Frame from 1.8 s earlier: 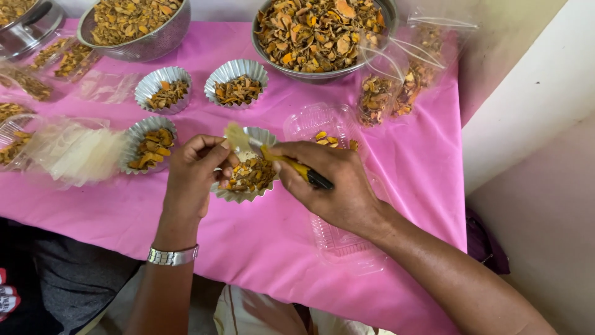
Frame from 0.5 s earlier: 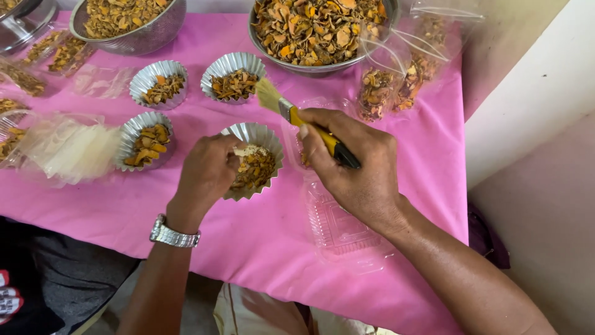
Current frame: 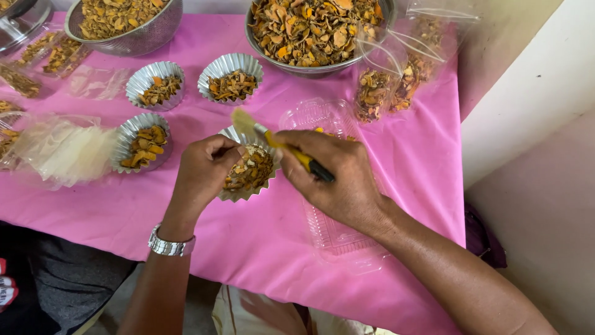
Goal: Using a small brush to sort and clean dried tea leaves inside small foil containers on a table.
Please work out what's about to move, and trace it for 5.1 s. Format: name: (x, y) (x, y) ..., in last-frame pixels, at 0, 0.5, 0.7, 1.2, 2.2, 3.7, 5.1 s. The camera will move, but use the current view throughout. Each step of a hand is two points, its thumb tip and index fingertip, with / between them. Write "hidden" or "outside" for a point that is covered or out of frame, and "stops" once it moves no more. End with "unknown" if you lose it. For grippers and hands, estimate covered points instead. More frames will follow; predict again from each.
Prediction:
small brush with yellow and black handle: (279, 143) (270, 163) (271, 170) (293, 128) (293, 134) (287, 141) (287, 144)
dried orange slice: (244, 149) (225, 141) (228, 141) (247, 141) hidden hidden hidden
left hand: (243, 152)/(244, 156) (220, 139)/(223, 146) (224, 140)/(225, 148) (246, 152)/(244, 142) (238, 159)/(242, 150) (241, 157)/(247, 151) (238, 140)/(239, 136)
right hand: (283, 153)/(275, 135) (273, 170)/(266, 159) (270, 178)/(267, 168) (297, 141)/(291, 128) (296, 140)/(289, 128) (291, 145)/(283, 134) (290, 156)/(283, 144)

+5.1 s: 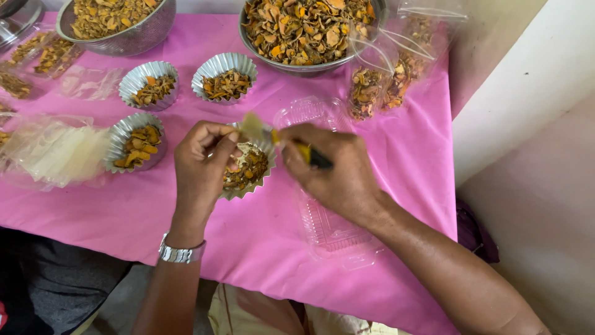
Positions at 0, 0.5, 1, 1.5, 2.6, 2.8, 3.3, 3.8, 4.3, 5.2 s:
small brush with yellow and black handle: (283, 140) (302, 109) (290, 122) (274, 140) (276, 143) (269, 159) (305, 110) (303, 114) (268, 143) (272, 142)
left hand: (234, 137)/(234, 134) (247, 154)/(253, 148) (232, 173)/(235, 171) (226, 150)/(228, 151) (225, 140)/(224, 139) (232, 146)/(231, 139) (280, 136)/(281, 132) (245, 183)/(250, 180) (234, 149)/(234, 151) (232, 144)/(230, 140)
right hand: (285, 152)/(278, 140) (305, 118)/(300, 105) (293, 129)/(289, 117) (276, 147)/(271, 134) (279, 151)/(272, 138) (271, 167)/(263, 156) (311, 122)/(303, 106) (305, 121)/(298, 110) (271, 151)/(265, 137) (276, 152)/(267, 140)

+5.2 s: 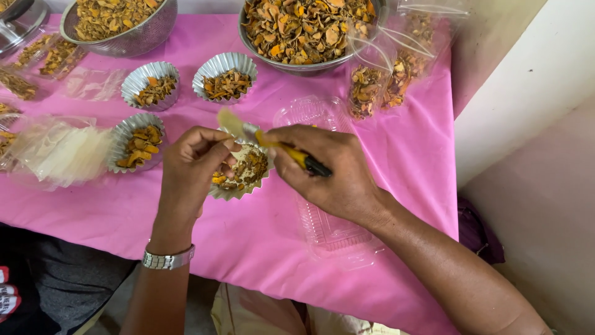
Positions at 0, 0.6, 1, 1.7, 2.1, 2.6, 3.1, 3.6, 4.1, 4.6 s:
small brush with yellow and black handle: (270, 142) (312, 99) (298, 112) (277, 142) (261, 151) (268, 147) (302, 106) (301, 108) (292, 122) (267, 166)
dried orange-brown piece: hidden hidden hidden (228, 151) (227, 145) (228, 143) (263, 137) hidden hidden hidden
left hand: (231, 144)/(229, 141) (247, 138)/(250, 128) (212, 161)/(224, 153) (222, 152)/(227, 152) (222, 148)/(225, 145) (221, 142)/(224, 140) (254, 131)/(257, 130) (217, 158)/(227, 155) (215, 177)/(217, 180) (217, 158)/(222, 145)
right hand: (274, 152)/(264, 140) (319, 108)/(311, 95) (302, 121)/(295, 107) (276, 148)/(270, 137) (264, 159)/(256, 148) (271, 154)/(264, 143) (306, 121)/(300, 104) (302, 119)/(299, 104) (295, 132)/(289, 119) (266, 173)/(261, 164)

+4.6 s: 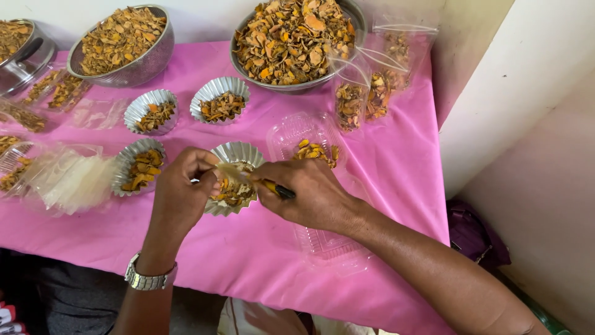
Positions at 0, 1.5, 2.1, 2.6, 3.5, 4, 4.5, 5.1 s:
small brush with yellow and black handle: (258, 181) (275, 145) (280, 132) (275, 137) (261, 165) (287, 122) (282, 128) (275, 138)
dried orange slice: (219, 172) (221, 157) hidden hidden hidden hidden hidden hidden
left hand: (213, 176)/(217, 163) (210, 154)/(214, 154) (218, 179)/(224, 174) (221, 183)/(223, 180) (226, 171)/(225, 166) (280, 153)/(286, 146) (205, 188)/(212, 182) (218, 187)/(220, 184)
right hand: (258, 187)/(252, 179) (275, 154)/(268, 142) (284, 138)/(278, 128) (280, 142)/(273, 135) (261, 169)/(256, 160) (293, 131)/(284, 119) (286, 137)/(280, 125) (277, 146)/(273, 136)

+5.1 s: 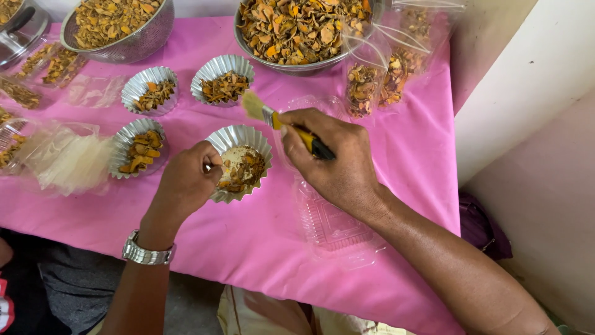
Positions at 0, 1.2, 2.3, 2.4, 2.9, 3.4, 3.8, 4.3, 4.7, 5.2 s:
small brush with yellow and black handle: (284, 123) (255, 164) (302, 99) (297, 105) (285, 118) (281, 123) (272, 138) (259, 166) (256, 150) (258, 164)
left hand: (220, 173)/(222, 170) (213, 151)/(218, 139) (232, 149)/(233, 146) (228, 168)/(235, 162) (234, 172)/(235, 175) (238, 174)/(232, 177) (234, 164)/(234, 162) (217, 145)/(220, 141) (221, 143)/(218, 142) (221, 144)/(223, 139)
right hand: (286, 132)/(281, 121) (255, 173)/(250, 161) (310, 108)/(302, 96) (305, 115)/(296, 103) (290, 125)/(284, 115) (286, 131)/(280, 120) (273, 148)/(270, 136) (262, 173)/(258, 166) (259, 160)/(252, 149) (263, 172)/(256, 162)

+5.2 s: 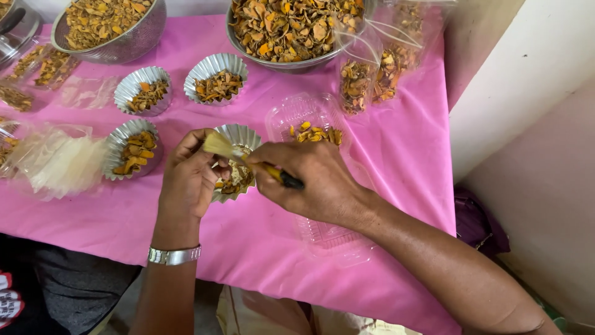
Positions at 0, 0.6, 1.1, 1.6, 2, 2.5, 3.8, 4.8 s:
small brush with yellow and black handle: (253, 162) (285, 108) (277, 119) (276, 123) (260, 139) (265, 157) (283, 107) (280, 118)
dried orange slice: hidden hidden hidden hidden (232, 145) (220, 134) hidden hidden
left hand: (216, 143)/(218, 138) (237, 152)/(245, 149) (237, 165)/(239, 166) (237, 165)/(236, 169) (225, 145)/(230, 145) (214, 138)/(220, 135) (218, 159)/(221, 161) (230, 140)/(226, 135)
right hand: (257, 170)/(250, 160) (290, 117)/(284, 104) (282, 127)/(275, 117) (278, 131)/(271, 120) (260, 146)/(255, 134) (265, 159)/(262, 153) (291, 116)/(283, 102) (285, 127)/(276, 116)

